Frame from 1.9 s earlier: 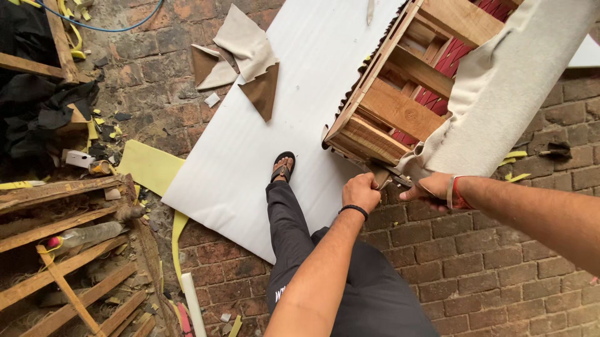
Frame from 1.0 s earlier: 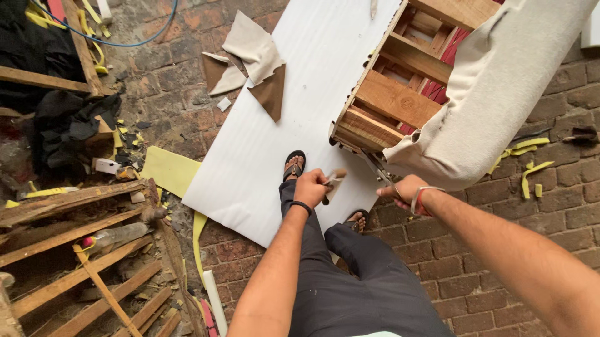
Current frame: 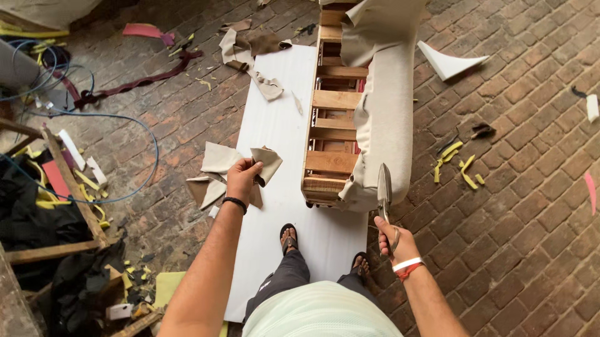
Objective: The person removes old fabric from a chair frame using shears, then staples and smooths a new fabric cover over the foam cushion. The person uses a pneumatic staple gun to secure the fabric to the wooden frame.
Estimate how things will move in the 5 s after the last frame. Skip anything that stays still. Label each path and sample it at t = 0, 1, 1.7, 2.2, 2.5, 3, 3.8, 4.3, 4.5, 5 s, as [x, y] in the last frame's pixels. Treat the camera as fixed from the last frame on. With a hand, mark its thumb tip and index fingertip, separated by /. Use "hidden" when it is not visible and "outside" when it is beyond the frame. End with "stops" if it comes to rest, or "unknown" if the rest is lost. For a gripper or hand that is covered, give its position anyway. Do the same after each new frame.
large metal shears: [384, 204] [369, 190] [386, 123] [371, 92] [374, 27] outside [362, 12] [351, 10] [351, 21] [344, 73]
cream and brown fabric scrap: [265, 163] [255, 136] stops
narrow cream fabric strip: hidden hidden hidden hidden hidden [359, 61] [359, 83] [343, 90] [336, 112] [240, 71]
left hand: [259, 163]/[258, 163] [276, 147]/[280, 147] [300, 94]/[303, 96] [325, 48]/[319, 43] [355, 6]/outside [357, 16]/[355, 16] [347, 43]/[345, 42] [328, 42]/[325, 39] [323, 62]/[323, 59] [284, 55]/[284, 51]
right hand: [378, 219]/[381, 235] [359, 204]/[361, 222] [378, 135]/[382, 149] [369, 101]/[370, 118] [371, 35]/[379, 52] [357, 11]/[375, 5] [360, 23]/[380, 20] [351, 23]/[369, 16] [353, 33]/[372, 30] [334, 82]/[336, 89]

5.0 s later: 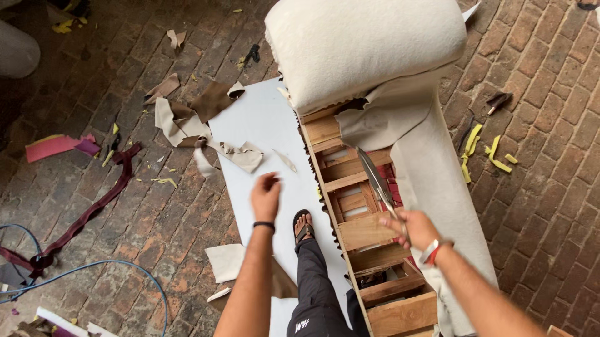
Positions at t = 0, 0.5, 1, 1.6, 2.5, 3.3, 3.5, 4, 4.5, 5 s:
large metal shears: [385, 197] [416, 214] [405, 176] [405, 152] [402, 154] [354, 161] [366, 211] [430, 280] outside outside
wide cream fabric scrap with brown backing: hidden [361, 139] [371, 151] [370, 146] [361, 156] [311, 182] [296, 193] [349, 190] [271, 258] [196, 235]
left hand: [279, 183]/[275, 173] [364, 130]/[364, 126] [374, 149]/[377, 156] [369, 144]/[372, 152] [354, 154]/[355, 159] [309, 182]/[315, 182] [296, 194]/[300, 196] [345, 194]/[353, 191] [283, 250]/[291, 253] [202, 186]/[206, 161]
right hand: [381, 221]/[385, 226] [414, 233]/[419, 245] [410, 195]/[416, 204] [417, 167]/[425, 178] [417, 171]/[429, 177] [358, 186]/[368, 191] [364, 230]/[370, 243] [412, 298]/[412, 318] outside outside

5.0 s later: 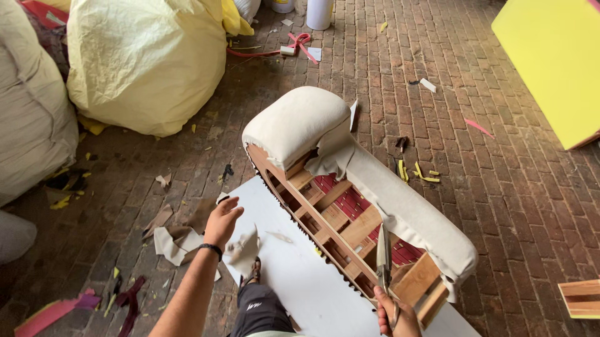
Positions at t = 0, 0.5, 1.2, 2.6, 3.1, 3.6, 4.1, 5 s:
large metal shears: [383, 272] [327, 197] [322, 129] [332, 153] [328, 166] [336, 167] [338, 174] [294, 217]
wooden chair frame with cream upholstery: [345, 183] [345, 183] [356, 186] [349, 214] [344, 220] [343, 207] [337, 213] [315, 239]
left hand: [240, 210]/[237, 198] [196, 170]/[201, 167] [311, 142]/[320, 126] [339, 125]/[346, 130] [303, 180]/[302, 181] [307, 167]/[320, 162] [293, 171]/[306, 163] [260, 212]/[275, 203]
right hand: [377, 289]/[381, 311] [313, 210]/[312, 226] [311, 141]/[311, 150] [312, 155]/[307, 160] [307, 165]/[302, 170] [317, 169]/[310, 174] [323, 178]/[319, 185] [277, 224]/[267, 233]

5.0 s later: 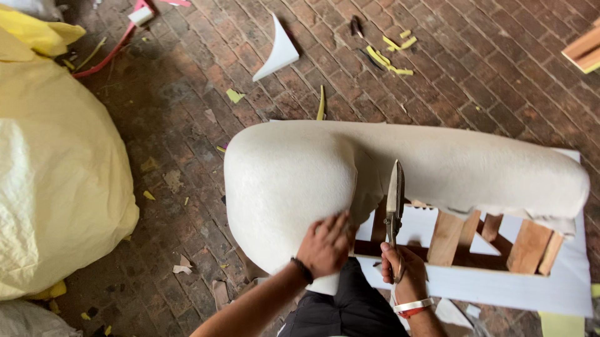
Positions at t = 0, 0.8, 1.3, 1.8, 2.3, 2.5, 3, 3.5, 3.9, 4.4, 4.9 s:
large metal shears: [393, 220] [424, 224] [441, 232] [454, 235] [438, 242] [429, 241] [420, 234] [433, 259] [437, 268] [453, 274] [460, 242]
wooden chair frame with cream upholstery: [386, 198] [390, 192] [389, 190] [391, 195] [392, 199] [393, 200] [390, 197] [384, 176] [389, 156] [386, 152] [388, 141]
left hand: [351, 244]/[357, 222] [340, 188]/[333, 154] [338, 192]/[329, 157] [343, 175]/[329, 154] [351, 189]/[333, 159] [352, 194]/[339, 165] [354, 184]/[337, 158] [338, 167]/[333, 132] [354, 205]/[345, 165] [348, 193]/[344, 163] [341, 220]/[342, 178]
right hand: [386, 244]/[384, 261] [417, 248]/[415, 259] [440, 253]/[439, 265] [457, 253]/[450, 268] [441, 257]/[434, 272] [431, 257]/[424, 272] [411, 257]/[409, 269] [417, 265]/[417, 280] [424, 276]/[423, 295] [439, 288]/[437, 304] [450, 260]/[449, 272]

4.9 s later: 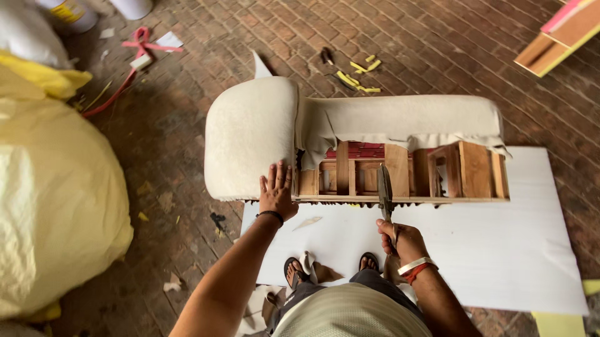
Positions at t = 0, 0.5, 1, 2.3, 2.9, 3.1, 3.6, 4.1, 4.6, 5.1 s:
large metal shears: [386, 206] [396, 185] [383, 202] [306, 187] [294, 180] [297, 183] [295, 183] [313, 208] [328, 207] [342, 221]
tiny cream fabric offcut: hidden hidden hidden [283, 186] [292, 187] [292, 186] [277, 188] [271, 219] hidden hidden
left hand: [291, 202]/[288, 165] [314, 244]/[304, 231] [319, 266]/[313, 259] [284, 190]/[282, 189] [294, 194]/[296, 194] [292, 195]/[293, 193] [292, 196]/[295, 195] [270, 225]/[268, 223] [239, 193]/[225, 186] [303, 161]/[290, 135]
right hand: [380, 223]/[381, 235] [395, 203]/[399, 213] [391, 224]/[396, 233] [310, 198]/[336, 195] [304, 193]/[321, 181] [304, 195]/[322, 186] [311, 198]/[328, 189] [325, 227]/[341, 229] [328, 230]/[344, 241] [337, 242]/[346, 258]

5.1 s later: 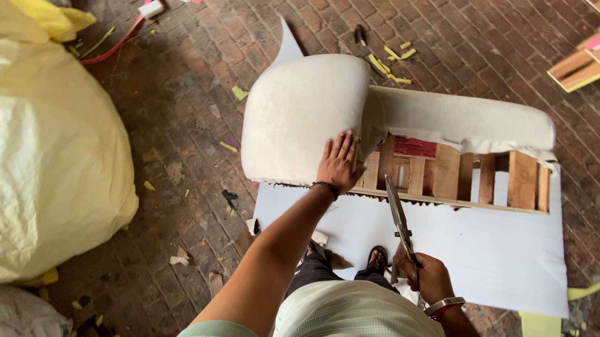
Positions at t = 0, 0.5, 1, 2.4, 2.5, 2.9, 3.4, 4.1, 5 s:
large metal shears: [403, 234] [411, 237] [411, 222] [393, 214] [394, 215] [399, 206] [429, 173] [408, 155] [367, 169]
left hand: [365, 165]/[355, 134] [354, 166]/[357, 140] [352, 180]/[355, 168] [344, 192]/[348, 152] [344, 188]/[349, 150] [343, 194]/[344, 151] [339, 189]/[338, 140] [401, 164]/[400, 166] [388, 166]/[380, 164]
right hand: [398, 256]/[405, 273] [404, 261]/[408, 274] [404, 245]/[412, 259] [380, 236]/[381, 246] [380, 236]/[382, 247] [386, 225]/[387, 238] [422, 192]/[426, 206] [420, 189]/[426, 189] [393, 197]/[405, 177]

